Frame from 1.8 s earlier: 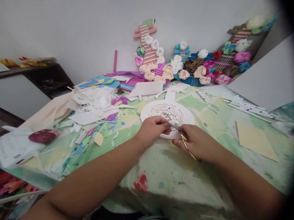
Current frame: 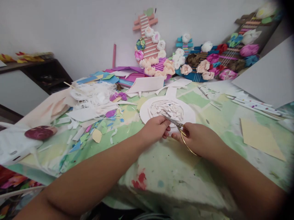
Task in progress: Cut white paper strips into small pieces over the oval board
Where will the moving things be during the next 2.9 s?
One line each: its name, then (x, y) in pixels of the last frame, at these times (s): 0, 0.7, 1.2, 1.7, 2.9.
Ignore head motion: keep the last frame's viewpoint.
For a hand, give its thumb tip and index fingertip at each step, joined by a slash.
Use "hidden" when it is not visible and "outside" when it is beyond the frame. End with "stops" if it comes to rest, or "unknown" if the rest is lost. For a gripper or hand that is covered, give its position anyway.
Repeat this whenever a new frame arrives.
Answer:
small white paper strip: (170, 123) (168, 121) (167, 116) (164, 116) (168, 118)
left hand: (171, 122)/(171, 128) (170, 121)/(170, 127) (171, 116)/(173, 120) (172, 118)/(173, 118) (172, 120)/(172, 124)
right hand: (174, 135)/(188, 139) (176, 127)/(190, 134) (174, 134)/(185, 134) (173, 133)/(186, 136) (175, 135)/(186, 140)

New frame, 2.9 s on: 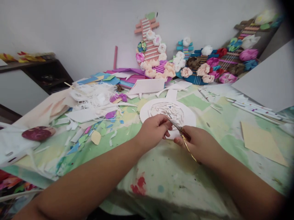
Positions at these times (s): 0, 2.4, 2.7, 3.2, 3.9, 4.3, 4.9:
gold-handled scissors: (181, 131) (203, 115) (209, 115) (206, 116) (195, 118) (206, 113) (190, 124)
small white paper scrap: hidden (140, 96) (164, 108) (186, 124) (181, 155) (182, 155) (175, 110)
left hand: (173, 123)/(173, 127) (142, 100)/(140, 98) (161, 107)/(160, 108) (192, 128)/(188, 128) (185, 134)/(184, 137) (185, 163)/(181, 156) (176, 112)/(175, 108)
right hand: (175, 138)/(187, 143) (188, 122)/(190, 125) (193, 118)/(195, 122) (188, 121)/(192, 122) (187, 122)/(186, 128) (198, 113)/(195, 123) (182, 131)/(193, 136)

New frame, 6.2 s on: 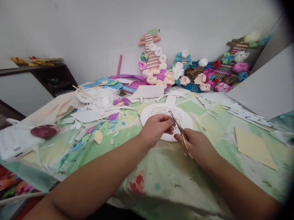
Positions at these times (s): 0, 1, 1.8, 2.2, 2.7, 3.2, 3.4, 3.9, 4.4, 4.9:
gold-handled scissors: (181, 131) (170, 132) (170, 135) (170, 135) (171, 134) (174, 135) (176, 132) (178, 125) (178, 126) (176, 128)
small white paper scrap: (175, 123) (166, 123) (167, 126) (166, 126) (165, 121) (169, 123) (169, 122) (170, 121) (166, 114) (166, 116)
left hand: (176, 120)/(175, 123) (166, 126)/(163, 126) (168, 127)/(164, 126) (168, 127)/(164, 125) (168, 123)/(162, 123) (169, 126)/(164, 126) (169, 126)/(165, 126) (170, 120)/(169, 121) (164, 115)/(166, 113) (167, 116)/(169, 115)
right hand: (174, 135)/(185, 143) (168, 131)/(172, 153) (167, 128)/(173, 150) (166, 129)/(172, 150) (170, 127)/(173, 146) (167, 134)/(171, 151) (168, 137)/(169, 147) (179, 123)/(178, 138) (183, 122)/(179, 141) (183, 122)/(180, 142)

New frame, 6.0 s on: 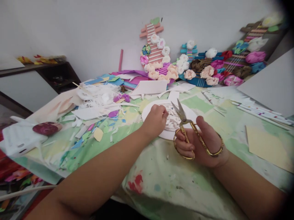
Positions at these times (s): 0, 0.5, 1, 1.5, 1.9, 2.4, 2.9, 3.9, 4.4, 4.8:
gold-handled scissors: (185, 122) (202, 112) (204, 111) (206, 109) (207, 109) (207, 110) (207, 109) (207, 109) (196, 118) (188, 125)
tapered white paper strip: hidden hidden hidden hidden hidden hidden hidden (127, 97) (155, 85) (166, 113)
left hand: (166, 113)/(166, 116) (162, 116)/(165, 117) (169, 127)/(170, 125) (167, 121)/(166, 115) (158, 106)/(153, 109) unknown
right hand: (197, 116)/(188, 140) (208, 108)/(200, 125) (205, 110)/(200, 124) (208, 107)/(202, 121) (207, 109)/(203, 121) (205, 111)/(202, 121) stops

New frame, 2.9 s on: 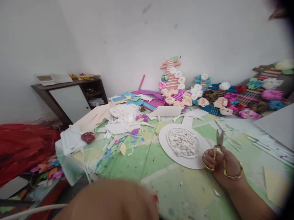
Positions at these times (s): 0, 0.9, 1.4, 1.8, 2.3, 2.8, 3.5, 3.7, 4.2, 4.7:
gold-handled scissors: (219, 146) (219, 146) (209, 152) (201, 157) (196, 162) (207, 152) (199, 160) (196, 161) (194, 166) (194, 166)
tapered white paper strip: hidden (147, 118) (175, 119) (182, 143) (182, 151) (182, 160) (179, 147) (177, 144) (178, 153) (179, 152)
left hand: outside (148, 122)/(147, 120) (173, 127)/(173, 130) (178, 147)/(177, 152) (180, 153)/(174, 158) (180, 164)/(169, 161) (178, 153)/(170, 152) (178, 152)/(171, 150) (181, 159)/(174, 158) (181, 158)/(175, 157)

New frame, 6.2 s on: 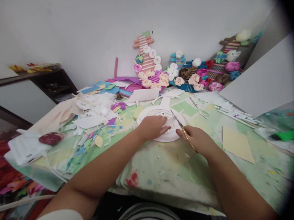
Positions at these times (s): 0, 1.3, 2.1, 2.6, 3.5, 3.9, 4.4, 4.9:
gold-handled scissors: (183, 128) (198, 118) (180, 131) (185, 125) (190, 120) (173, 134) (159, 155) (172, 123)
tapered white paper strip: (169, 122) (171, 115) (153, 110) (180, 115) (177, 109) (132, 108) (124, 108) (129, 109)
left hand: (169, 127)/(163, 123) (166, 110)/(163, 109) (154, 111)/(155, 115) (184, 119)/(180, 125) (181, 112)/(178, 110) (135, 110)/(134, 111) (127, 110)/(127, 111) (131, 112)/(132, 114)
right hand: (177, 131)/(185, 139) (180, 125)/(185, 127) (173, 130)/(180, 134) (178, 127)/(178, 135) (188, 119)/(185, 133) (167, 148)/(170, 144) (162, 158)/(164, 161) (167, 130)/(174, 130)

